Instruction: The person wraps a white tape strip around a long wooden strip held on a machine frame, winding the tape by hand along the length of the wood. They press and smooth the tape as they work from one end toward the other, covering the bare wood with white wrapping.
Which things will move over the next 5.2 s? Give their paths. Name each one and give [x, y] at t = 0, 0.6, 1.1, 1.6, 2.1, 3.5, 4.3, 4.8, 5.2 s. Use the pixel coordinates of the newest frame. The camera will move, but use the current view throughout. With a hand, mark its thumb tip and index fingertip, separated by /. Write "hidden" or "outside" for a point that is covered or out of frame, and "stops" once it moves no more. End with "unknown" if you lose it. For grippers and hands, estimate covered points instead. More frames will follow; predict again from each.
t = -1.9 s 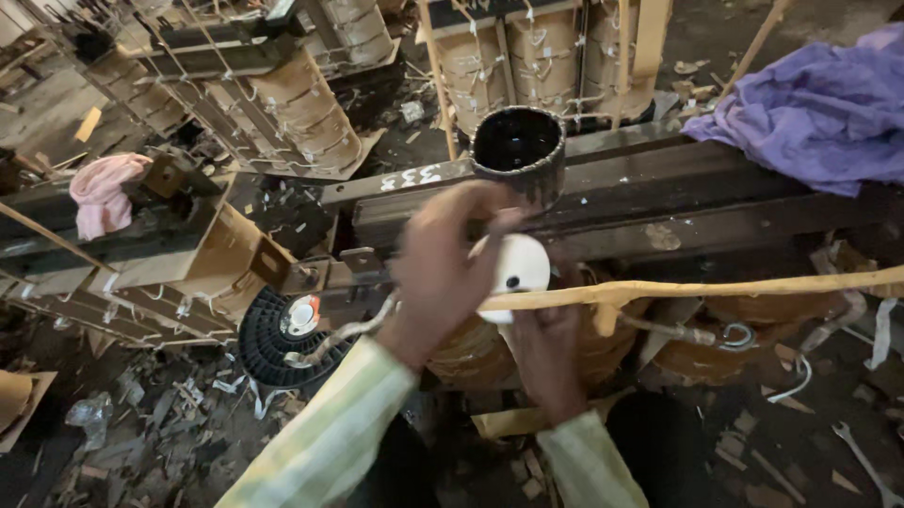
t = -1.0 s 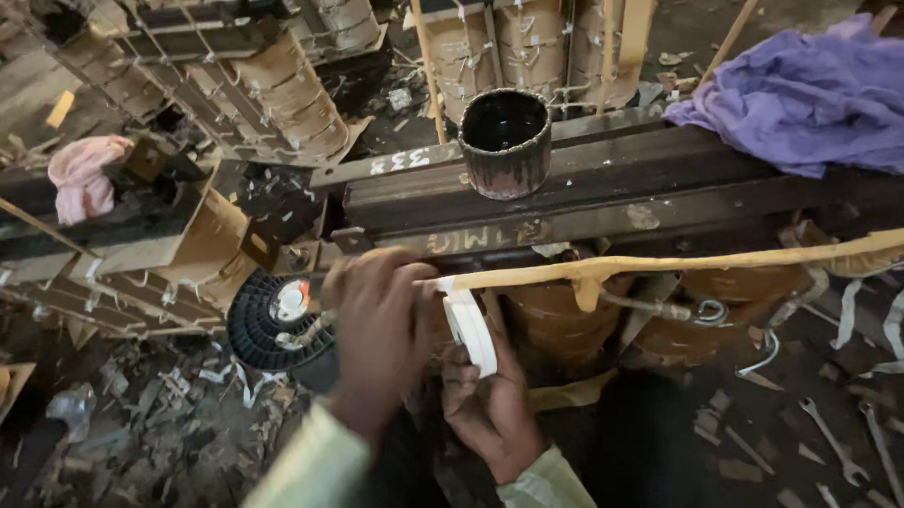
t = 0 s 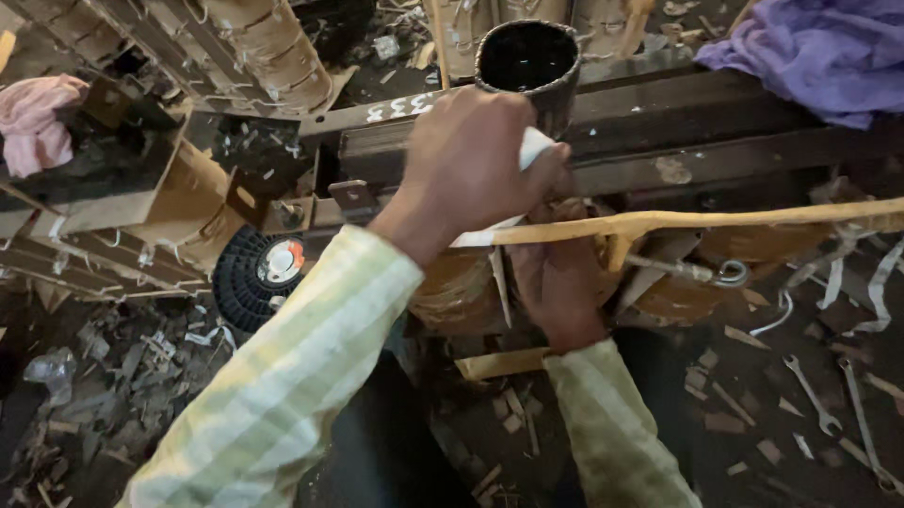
white tape roll: [534, 158] [523, 253] [499, 291] [498, 300] [492, 312] [557, 219] [523, 293] [547, 302] [584, 255]
left hand: [561, 155]/[514, 151] [470, 261]/[455, 226] [471, 247]/[450, 252] [528, 318]/[493, 304] [538, 327]/[491, 339] [604, 156]/[570, 149] [502, 278]/[540, 243] [536, 290]/[594, 252] [531, 298]/[542, 230]
right hand: [531, 212]/[532, 199] [536, 267]/[539, 239] [525, 294]/[492, 291] [495, 331]/[483, 311] [503, 324]/[469, 294] [549, 234]/[545, 212] [539, 288]/[520, 292] [534, 312]/[543, 290] [592, 241]/[585, 259]

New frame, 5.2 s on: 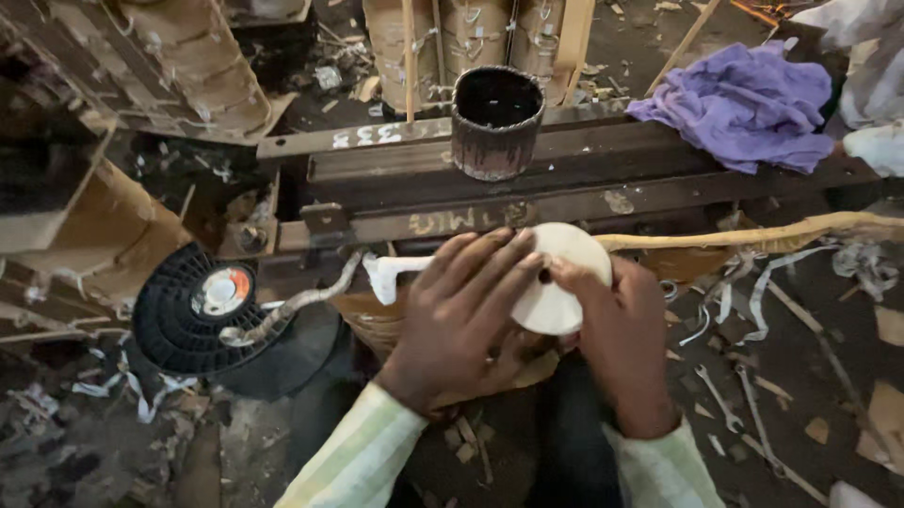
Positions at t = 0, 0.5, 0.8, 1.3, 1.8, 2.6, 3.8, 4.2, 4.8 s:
white tape roll: [557, 278] [552, 202] [533, 247] [532, 308] [565, 309] [540, 206] [520, 286] [560, 312] [591, 275]
left hand: [513, 318]/[524, 255] [543, 235]/[518, 215] [536, 230]/[502, 236] [517, 245]/[505, 231] [488, 271]/[495, 252] [552, 210]/[508, 216] [550, 244]/[540, 251] [525, 267]/[515, 252] [521, 268]/[515, 269]
right hand: [561, 266]/[552, 283] [573, 274]/[566, 276] [497, 305]/[551, 268] [534, 325]/[561, 303] [575, 279]/[595, 302] [515, 306]/[564, 261] [507, 301]/[557, 277] [559, 316]/[576, 306] [590, 226]/[601, 230]

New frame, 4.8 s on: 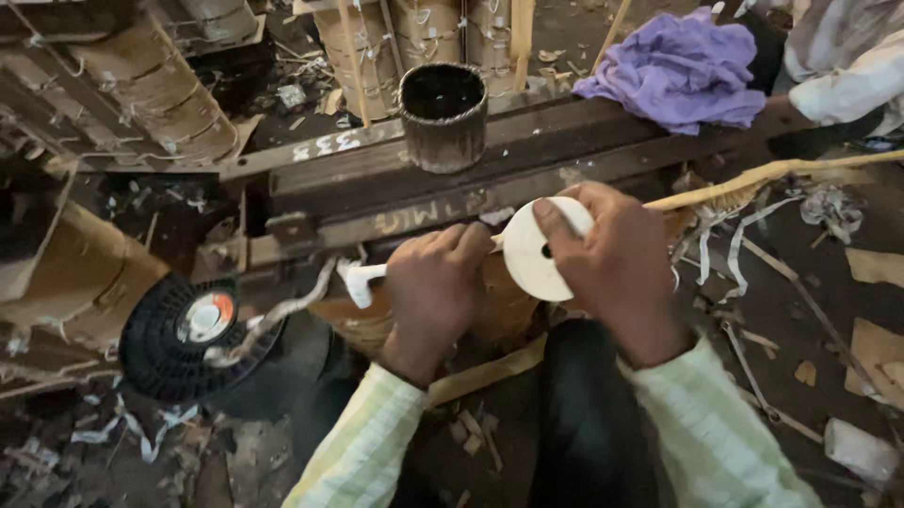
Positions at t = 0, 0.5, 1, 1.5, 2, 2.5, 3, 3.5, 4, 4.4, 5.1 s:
white tape roll: [547, 248] [557, 225] [546, 199] [536, 217] [523, 203] [506, 212] [512, 232] [507, 240] [520, 296] [552, 325] [552, 199]
left hand: [483, 252]/[478, 253] [498, 263]/[492, 222] [535, 234]/[517, 195] [540, 242]/[518, 216] [532, 228]/[507, 223] [521, 213]/[479, 235] [524, 222]/[478, 223] [514, 224]/[476, 240] [509, 227]/[469, 266] [495, 272]/[493, 265] [551, 246]/[525, 212]
right hand: [537, 202]/[551, 205] [536, 187]/[551, 187] [760, 92]/[758, 90] [761, 199]/[754, 198] [574, 297]/[589, 259] [516, 327]/[552, 296] [478, 286]/[559, 242] [490, 272]/[524, 253] [513, 299]/[541, 275] [549, 298]/[558, 292] [586, 132]/[588, 128]

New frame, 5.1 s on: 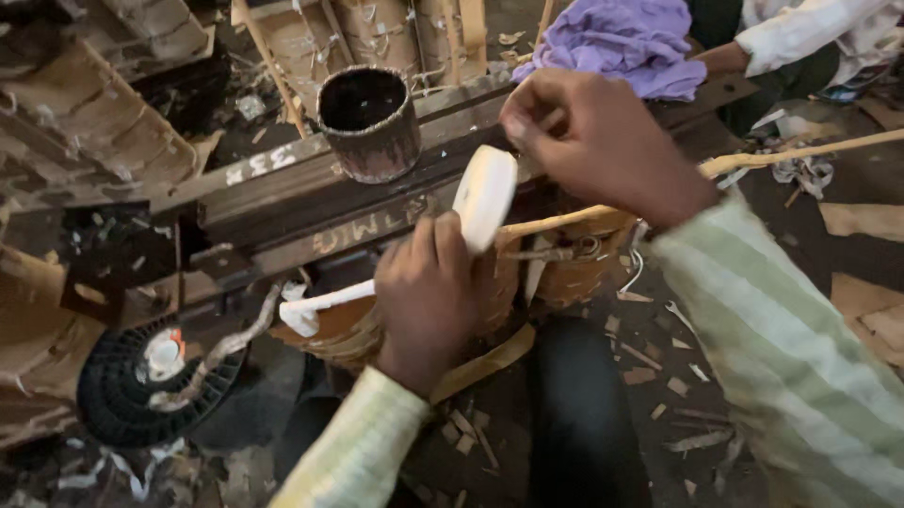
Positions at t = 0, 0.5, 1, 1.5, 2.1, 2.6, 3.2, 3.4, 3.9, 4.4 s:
white tape roll: [483, 199] [468, 215] [462, 232] [461, 313] [550, 326] [528, 241] [483, 192] [476, 196] [469, 213] [444, 242]
left hand: [489, 248]/[456, 216] [468, 278]/[434, 258] [471, 261]/[456, 245] [489, 284]/[463, 297] [449, 272]/[450, 241] [446, 267]/[449, 249] [487, 253]/[455, 215] [455, 317]/[445, 297] [440, 230]/[465, 225] [419, 239]/[432, 224]
right hand: [503, 125]/[511, 119] [461, 209]/[470, 203] [447, 215]/[452, 180] [517, 307]/[524, 291] [550, 332]/[560, 313] [527, 217]/[549, 222] [469, 161]/[494, 144] [469, 165]/[479, 147] [433, 214]/[432, 207] [399, 249]/[405, 236]

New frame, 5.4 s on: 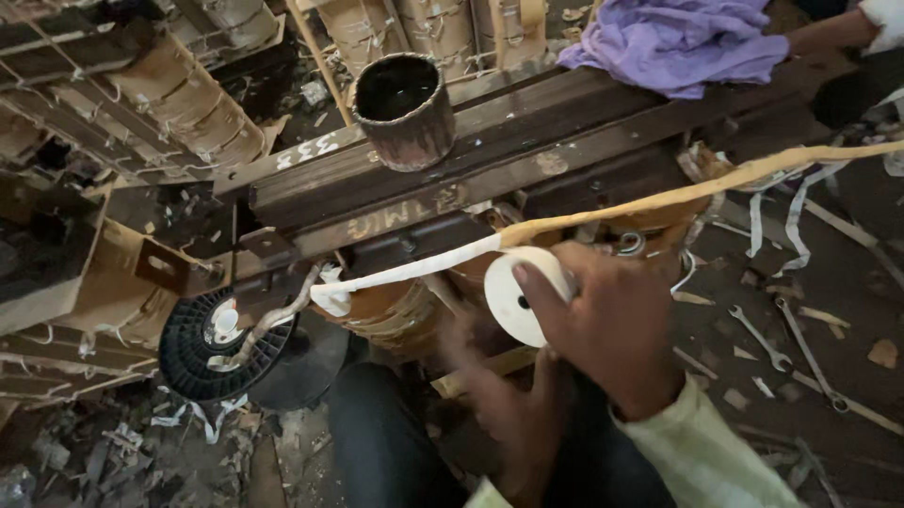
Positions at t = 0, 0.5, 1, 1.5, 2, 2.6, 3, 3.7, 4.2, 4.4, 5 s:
white tape roll: [528, 295] [508, 209] [528, 180] [552, 248] [557, 270] [530, 194] [467, 190] [489, 277] [491, 310] [504, 313] [561, 302]
left hand: [560, 342]/[516, 310] [524, 216]/[490, 195] [544, 174]/[511, 158] [509, 257]/[511, 227] [517, 278]/[548, 221] [479, 241]/[468, 206] [470, 246]/[481, 225] [514, 287]/[499, 254] [508, 319]/[494, 294] [525, 319]/[497, 308] [577, 298]/[538, 310]
right hand: [521, 267]/[546, 273] [608, 199]/[590, 236] [550, 200]/[527, 200] [565, 245]/[550, 237] [578, 259]/[557, 267] [528, 210]/[559, 187] [450, 195]/[475, 158] [554, 276]/[550, 267] [545, 294]/[548, 274] [550, 295]/[540, 284] [592, 319]/[563, 311]

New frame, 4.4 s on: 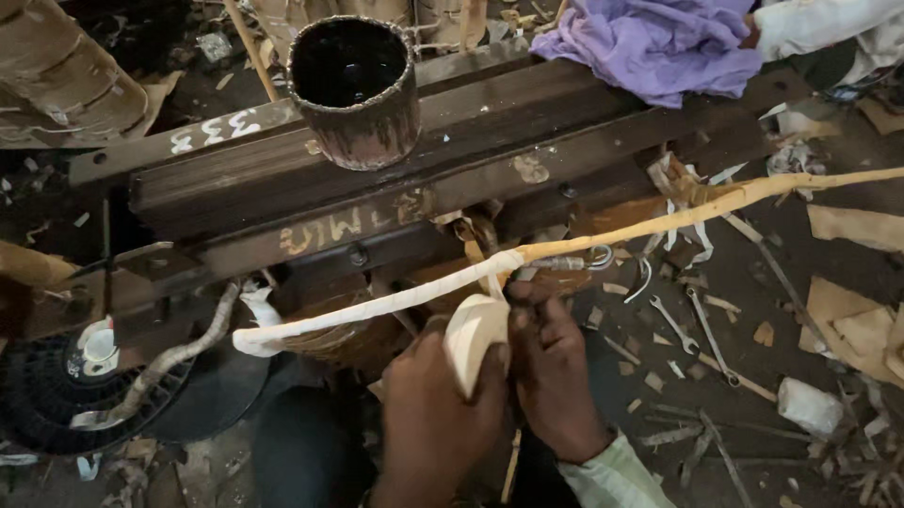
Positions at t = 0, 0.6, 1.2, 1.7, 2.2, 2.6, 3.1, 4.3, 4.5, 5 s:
white tape roll: [476, 340] [528, 319] [543, 240] [509, 212] [450, 248] [451, 291] [502, 299] [514, 209] [479, 235] [440, 257]
left hand: [501, 347]/[466, 333] [555, 321]/[509, 332] [481, 230]/[492, 222] [492, 240]/[484, 234] [462, 275]/[434, 256] [453, 300]/[445, 284] [522, 312]/[489, 295] [491, 238]/[465, 179] [449, 253]/[434, 216] [437, 274]/[411, 263]
right hand: [520, 313]/[505, 298] [557, 333]/[524, 323] [536, 210]/[537, 199] [509, 239]/[549, 195] [514, 246]/[500, 209] [482, 306]/[480, 284] [541, 291]/[535, 274] [524, 214]/[554, 182] [540, 247]/[562, 217] [491, 299]/[473, 268]

